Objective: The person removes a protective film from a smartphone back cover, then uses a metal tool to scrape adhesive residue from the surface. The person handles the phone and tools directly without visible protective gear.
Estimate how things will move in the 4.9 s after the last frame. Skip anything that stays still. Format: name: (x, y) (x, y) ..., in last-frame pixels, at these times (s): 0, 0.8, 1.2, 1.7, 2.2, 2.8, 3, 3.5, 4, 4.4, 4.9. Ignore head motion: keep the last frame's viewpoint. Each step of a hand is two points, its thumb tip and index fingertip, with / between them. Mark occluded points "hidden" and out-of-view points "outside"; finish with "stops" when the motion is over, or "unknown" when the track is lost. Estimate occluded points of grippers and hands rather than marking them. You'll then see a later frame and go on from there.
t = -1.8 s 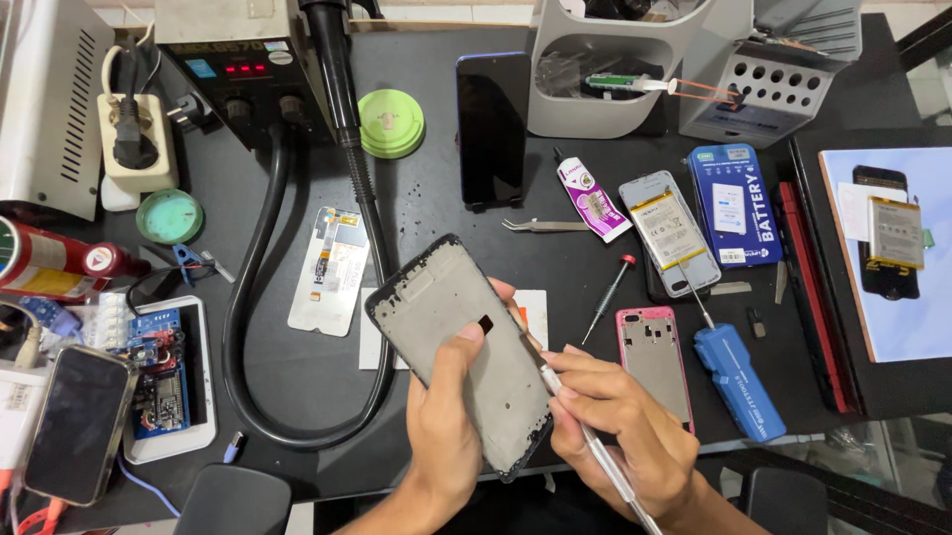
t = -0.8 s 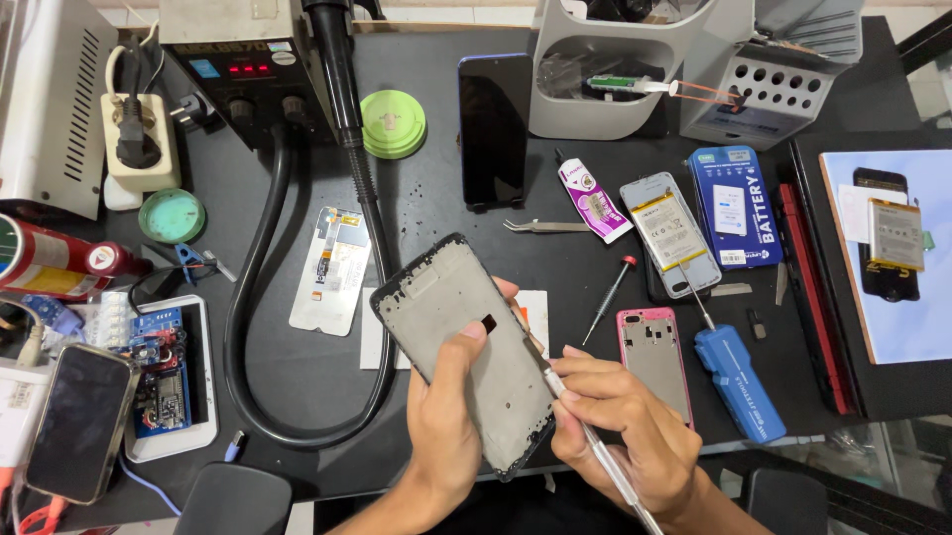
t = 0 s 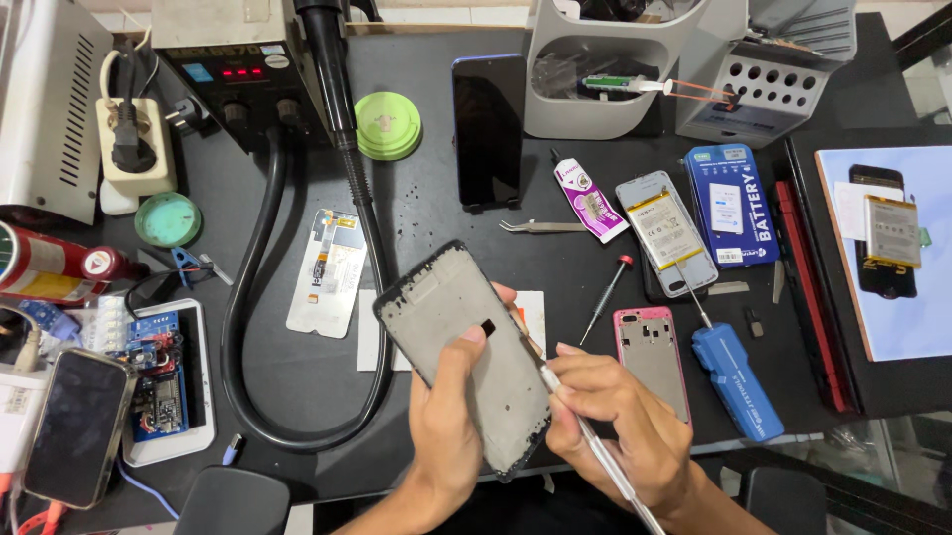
silver metal craft knife: (589, 435) (588, 440) (585, 431) (591, 437) (588, 436) (585, 442) (580, 434) (576, 429) (614, 432) (611, 440) (609, 441)
right hand: (546, 397)/(570, 392) (545, 396)/(569, 394) (547, 395)/(565, 387) (548, 398)/(572, 393) (544, 392)/(568, 390) (542, 399)/(565, 397) (539, 390)/(559, 391) (533, 390)/(553, 385) (571, 396)/(590, 369) (558, 399)/(576, 382) (555, 398)/(575, 383)

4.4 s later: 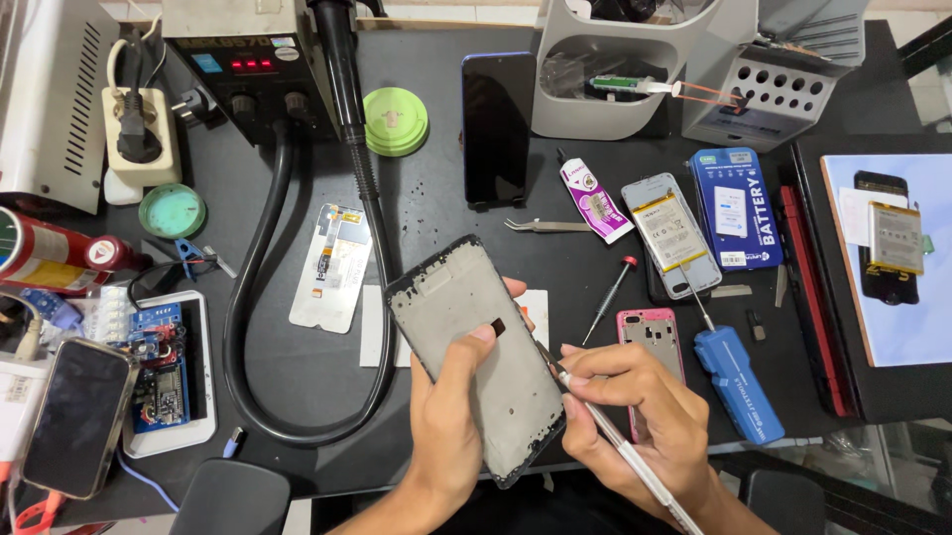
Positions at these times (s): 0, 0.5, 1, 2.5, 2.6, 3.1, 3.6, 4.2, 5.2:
gray smartphone frame with black edges: (478, 360) (480, 365) (481, 365) (477, 379) (475, 379) (473, 381) (471, 382) (474, 382) (480, 385)
silver metal craft knife: (616, 438) (614, 439) (612, 438) (590, 452) (588, 452) (592, 451) (588, 449) stops
left hand: (480, 332)/(506, 291) (481, 335)/(510, 299) (481, 337)/(506, 300) (475, 331)/(498, 299) (473, 331)/(497, 298) (472, 334)/(498, 301) (467, 333)/(487, 302) (471, 335)/(494, 305) (478, 336)/(503, 309)
right hand: (563, 397)/(581, 380) (561, 396)/(581, 381) (562, 395)/(583, 386) (545, 413)/(563, 399) (540, 416)/(562, 397) (546, 410)/(568, 405) (543, 404)/(559, 401) stops

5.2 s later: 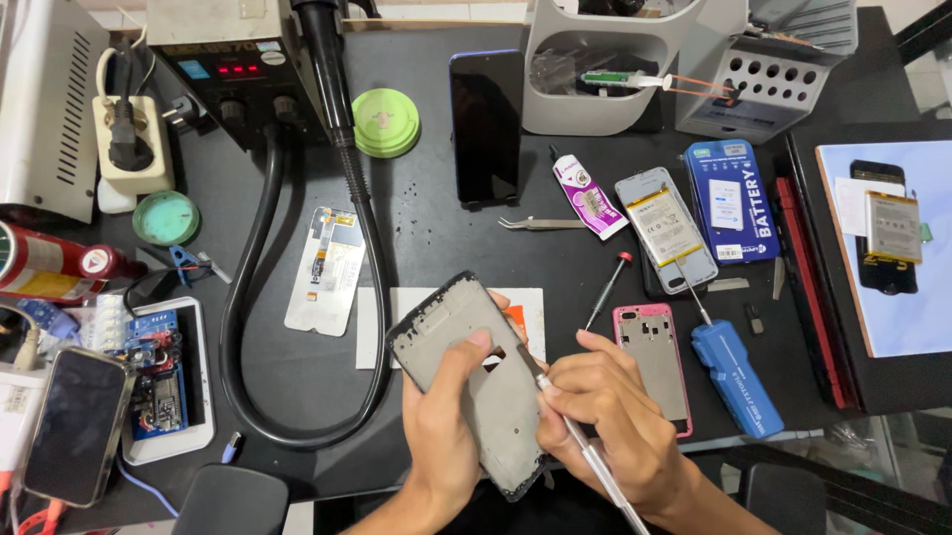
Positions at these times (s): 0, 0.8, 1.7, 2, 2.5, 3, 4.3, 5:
silver metal craft knife: (583, 444) (585, 442) (581, 435) (584, 437) (605, 430) (587, 435) (574, 429) (579, 432)
left hand: (474, 336)/(499, 309) (475, 336)/(494, 310) (480, 337)/(497, 318) (483, 338)/(500, 317) (458, 322)/(479, 292) (462, 326)/(480, 298) (467, 333)/(484, 301) (469, 337)/(482, 309)
right hand: (541, 402)/(556, 398) (543, 395)/(559, 397) (537, 390)/(553, 388) (539, 389)/(555, 388) (558, 390)/(570, 376) (539, 397)/(555, 386) (532, 388)/(547, 383) (537, 387)/(554, 385)

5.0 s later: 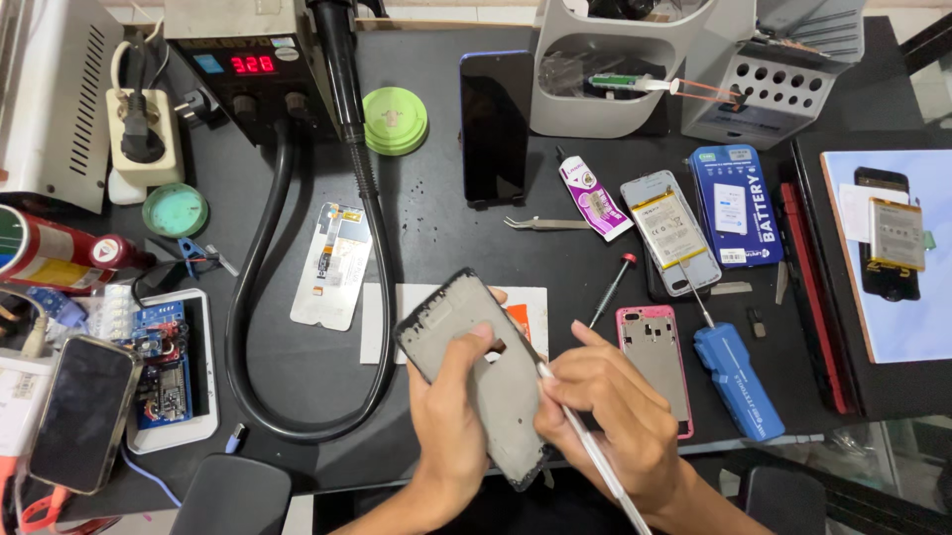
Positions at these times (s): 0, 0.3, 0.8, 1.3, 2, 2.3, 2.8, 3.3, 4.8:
gray smartphone frame with black edges: (480, 376) (477, 375) (494, 388) (489, 373) (492, 388) (490, 385) (500, 398) (496, 394) (493, 390)
silver metal craft knife: (582, 432) (586, 427) (584, 425) (600, 423) (580, 442) stops
left hand: (473, 338)/(487, 310) (473, 332)/(485, 302) (486, 338)/(503, 305) (490, 334)/(483, 261) (464, 313)/(502, 283) (463, 310)/(500, 282) (471, 321)/(509, 292) stops
right hand: (540, 387)/(557, 385) (540, 390)/(554, 382) (543, 382)/(559, 377) (558, 381)/(573, 366) (542, 399)/(561, 390) stops

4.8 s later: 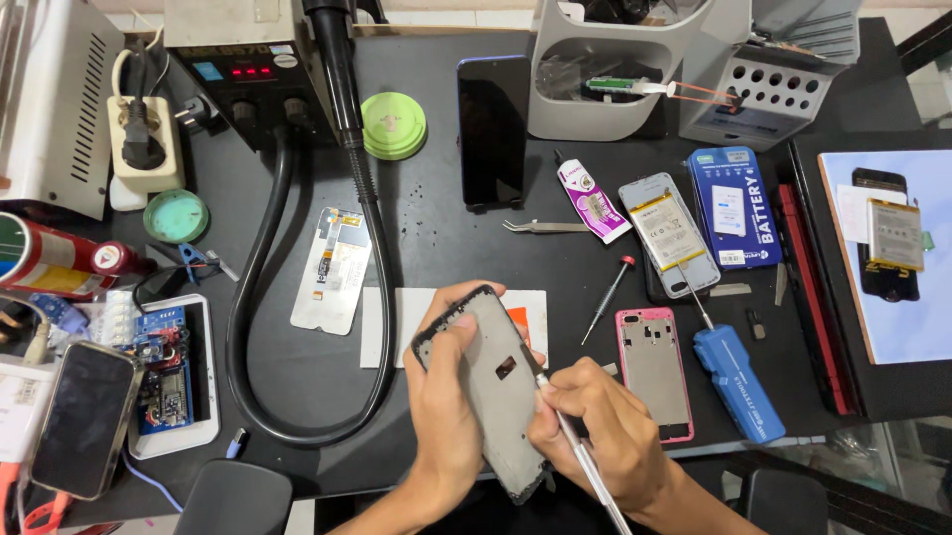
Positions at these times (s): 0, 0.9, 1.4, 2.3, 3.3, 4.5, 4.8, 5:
gray smartphone frame with black edges: (491, 392) (504, 402) (502, 399) (506, 404) (479, 377) stops
silver metal craft knife: (577, 444) (571, 419) (576, 428) (574, 422) (586, 420) stops
left hand: (467, 321)/(503, 300) (473, 325)/(508, 307) (473, 324)/(509, 305) (484, 332)/(516, 318) (447, 301)/(486, 276) stops
right hand: (537, 394)/(555, 390) (535, 377)/(550, 368) (537, 384)/(555, 379) stops

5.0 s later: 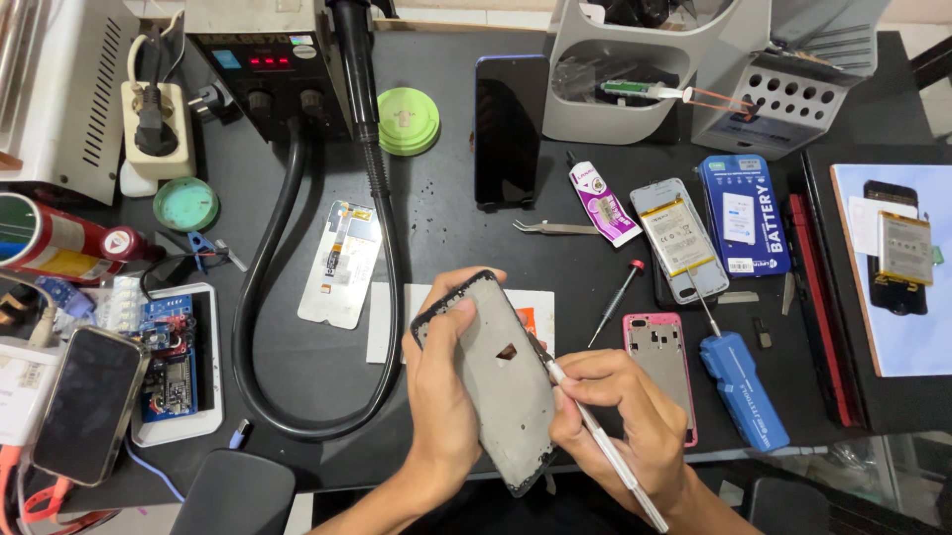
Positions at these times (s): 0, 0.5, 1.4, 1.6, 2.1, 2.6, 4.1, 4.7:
gray smartphone frame with black edges: (491, 380) (494, 382) (511, 401) (514, 402) (525, 419) (518, 409) (500, 400) (499, 398)
silver metal craft knife: (595, 428) (595, 429) (589, 407) (593, 409) (597, 414) (666, 402) (584, 449) (582, 445)
left hand: (462, 303)/(501, 280) (467, 307)/(504, 287) (489, 322)/(523, 312) (491, 324)/(525, 314) (504, 340)/(534, 326) (494, 336)/(536, 316) (468, 330)/(504, 300) (467, 328)/(503, 298)
right hand: (556, 389)/(573, 378) (555, 389)/(572, 378) (551, 374)/(572, 361) (556, 371)/(576, 360) (558, 373)/(577, 364) (625, 359)/(628, 334) (548, 403)/(562, 400) (551, 395)/(559, 391)

